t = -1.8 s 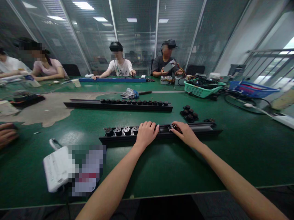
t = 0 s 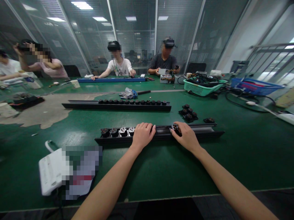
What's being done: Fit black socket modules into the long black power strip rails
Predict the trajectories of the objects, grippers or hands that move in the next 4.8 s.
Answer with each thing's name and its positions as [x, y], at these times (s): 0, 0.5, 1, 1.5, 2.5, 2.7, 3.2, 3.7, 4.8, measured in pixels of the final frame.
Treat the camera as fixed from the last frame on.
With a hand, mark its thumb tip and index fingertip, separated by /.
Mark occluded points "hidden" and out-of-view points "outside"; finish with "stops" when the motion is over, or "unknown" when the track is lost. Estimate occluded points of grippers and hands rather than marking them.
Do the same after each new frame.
right hand: [173, 130]/[173, 125] [173, 130]/[175, 128] [174, 130]/[177, 128] [175, 129]/[177, 128] stops

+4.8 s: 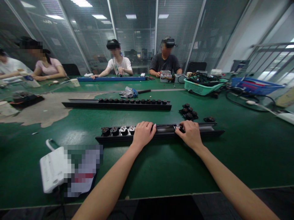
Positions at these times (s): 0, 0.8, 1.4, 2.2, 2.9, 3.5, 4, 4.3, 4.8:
black socket module: [180, 128] [180, 128] [181, 127] [182, 128] [182, 127] [184, 127] [184, 127] [185, 127] [187, 126]
right hand: [177, 128]/[180, 127] [177, 128]/[179, 126] [177, 127]/[180, 126] [179, 127]/[182, 127] [178, 126]/[181, 126] [180, 126]/[183, 126] [180, 125]/[183, 125] [180, 125]/[183, 125] [183, 125]/[186, 125]

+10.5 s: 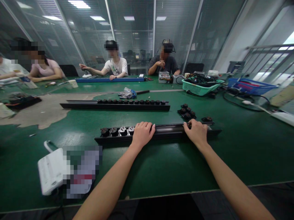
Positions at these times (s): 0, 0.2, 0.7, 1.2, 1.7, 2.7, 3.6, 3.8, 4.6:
black socket module: [190, 126] [190, 126] [190, 126] [191, 125] [192, 125] [197, 125] stops
right hand: [185, 123]/[189, 125] [186, 123]/[189, 124] [186, 123]/[189, 125] [187, 123]/[190, 124] [185, 125]/[189, 124] [192, 124]/[195, 123] [191, 125]/[196, 124] [192, 125]/[195, 125] [195, 125]/[197, 125]

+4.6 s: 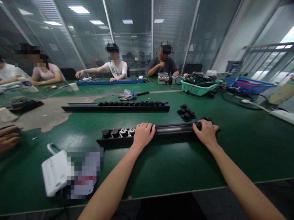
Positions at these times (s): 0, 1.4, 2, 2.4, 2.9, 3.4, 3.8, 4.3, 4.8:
black socket module: [199, 126] [202, 125] [203, 125] [204, 125] [205, 125] [206, 125] [208, 124] stops
right hand: [194, 124]/[197, 124] [198, 124]/[201, 124] [199, 124]/[203, 124] [199, 124]/[203, 124] [200, 124]/[204, 124] [202, 124]/[206, 123] [203, 123]/[208, 123] stops

